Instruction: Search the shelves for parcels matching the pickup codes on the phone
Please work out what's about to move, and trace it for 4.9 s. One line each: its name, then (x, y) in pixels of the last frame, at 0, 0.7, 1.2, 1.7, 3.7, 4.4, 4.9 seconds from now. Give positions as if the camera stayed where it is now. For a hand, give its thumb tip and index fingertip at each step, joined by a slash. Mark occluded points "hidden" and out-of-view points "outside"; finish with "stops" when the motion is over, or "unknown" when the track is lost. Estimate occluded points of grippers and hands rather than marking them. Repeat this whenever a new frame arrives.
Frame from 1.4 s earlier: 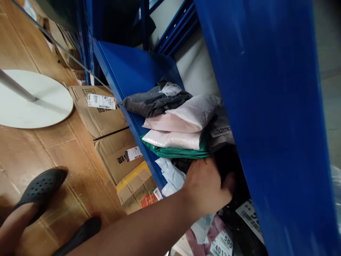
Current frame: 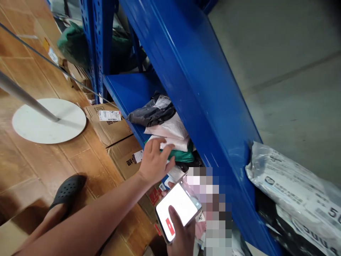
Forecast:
smartphone: (178, 207) (190, 215) (217, 218) (203, 199) (208, 217) (187, 219) (163, 209)
black parcel labeled 5006: (189, 165) (189, 165) (197, 179) hidden hidden (190, 156) (190, 156)
green plastic parcel: (180, 155) (180, 155) (180, 155) (180, 155) (180, 155) (173, 138) (162, 135)
left hand: (173, 157)/(176, 146) (176, 178)/(185, 170) (176, 158)/(175, 159) unknown
right hand: (172, 203)/(175, 194) (175, 204)/(181, 203) (231, 215)/(223, 202) (215, 188)/(209, 181) (194, 222)/(201, 207) (165, 220)/(176, 208) (146, 209)/(170, 198)

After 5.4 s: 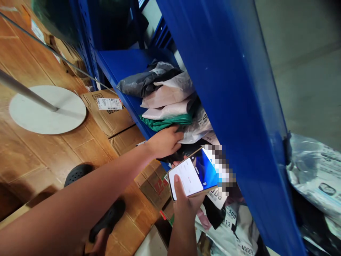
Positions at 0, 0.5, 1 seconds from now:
smartphone: (196, 174) (194, 178) (180, 184)
green plastic parcel: (168, 122) (168, 122) (175, 128)
left hand: (180, 142)/(180, 141) (178, 147)/(190, 140) (179, 139)/(177, 125)
right hand: (177, 172)/(192, 160) (181, 179)/(199, 171) (167, 188)/(175, 177)

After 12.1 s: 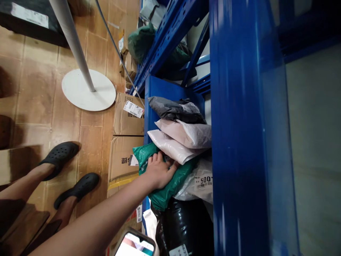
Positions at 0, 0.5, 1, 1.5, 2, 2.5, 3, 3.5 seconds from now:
green plastic parcel: (163, 176) (165, 183) stops
left hand: (178, 161)/(173, 163) (69, 229)/(110, 216) unknown

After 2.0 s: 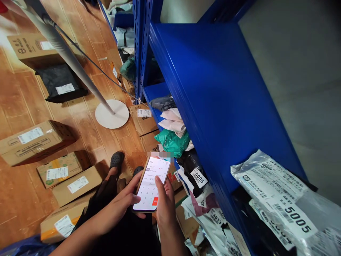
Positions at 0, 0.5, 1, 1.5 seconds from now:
left hand: (138, 197)/(142, 169) (135, 193)/(144, 168) (136, 188)/(143, 168) (142, 179)/(152, 167)
right hand: (157, 175)/(155, 171) (154, 196)/(152, 172) (147, 204)/(150, 170) (155, 208)/(154, 169)

